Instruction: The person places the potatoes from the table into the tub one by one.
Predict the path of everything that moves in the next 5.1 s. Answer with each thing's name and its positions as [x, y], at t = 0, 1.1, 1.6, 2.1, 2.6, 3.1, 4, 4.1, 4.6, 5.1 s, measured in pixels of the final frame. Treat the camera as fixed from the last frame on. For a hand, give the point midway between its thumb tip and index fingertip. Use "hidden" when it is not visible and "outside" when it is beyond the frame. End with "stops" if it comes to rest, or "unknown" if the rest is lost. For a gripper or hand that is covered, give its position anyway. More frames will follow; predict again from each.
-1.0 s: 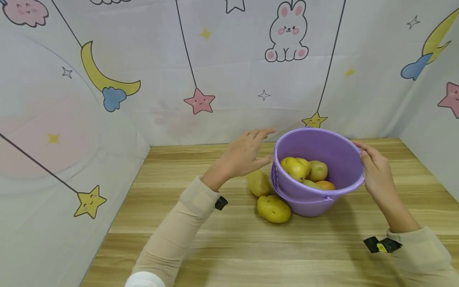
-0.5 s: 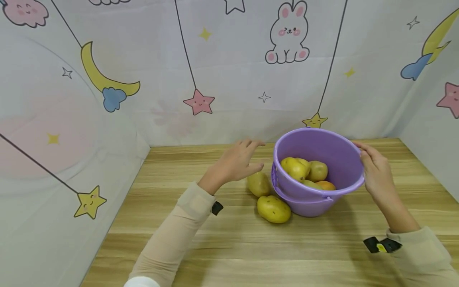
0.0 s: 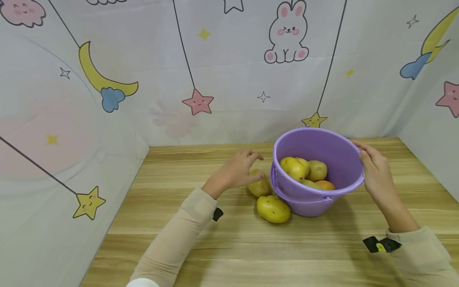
brownish-yellow potato: [258, 185] [259, 186] [259, 185] [257, 184] [253, 180] [248, 170] [251, 160] [252, 158] [265, 153] [285, 153]
left hand: [259, 167] [263, 181] [262, 183] [260, 182] [255, 177] [250, 169] [253, 158] [254, 157] [268, 151] [288, 152]

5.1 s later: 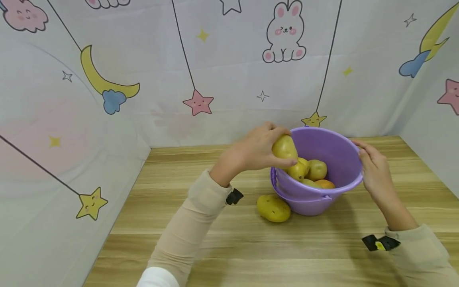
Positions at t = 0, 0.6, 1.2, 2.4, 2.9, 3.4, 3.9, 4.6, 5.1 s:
brownish-yellow potato: [285, 150] [302, 155] [330, 176] stops
left hand: [288, 149] [306, 154] [304, 154] [274, 153] [263, 166] [263, 182] [267, 193] [272, 203] [274, 207]

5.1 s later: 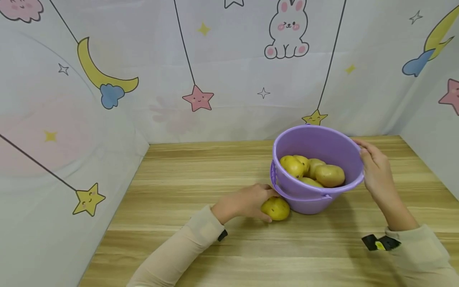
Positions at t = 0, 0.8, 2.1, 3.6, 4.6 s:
bright yellow potato with dark spots: [273, 207] [273, 207] [255, 183] [256, 149] [295, 142]
left hand: [272, 207] [271, 205] [253, 183] [255, 149] [292, 141]

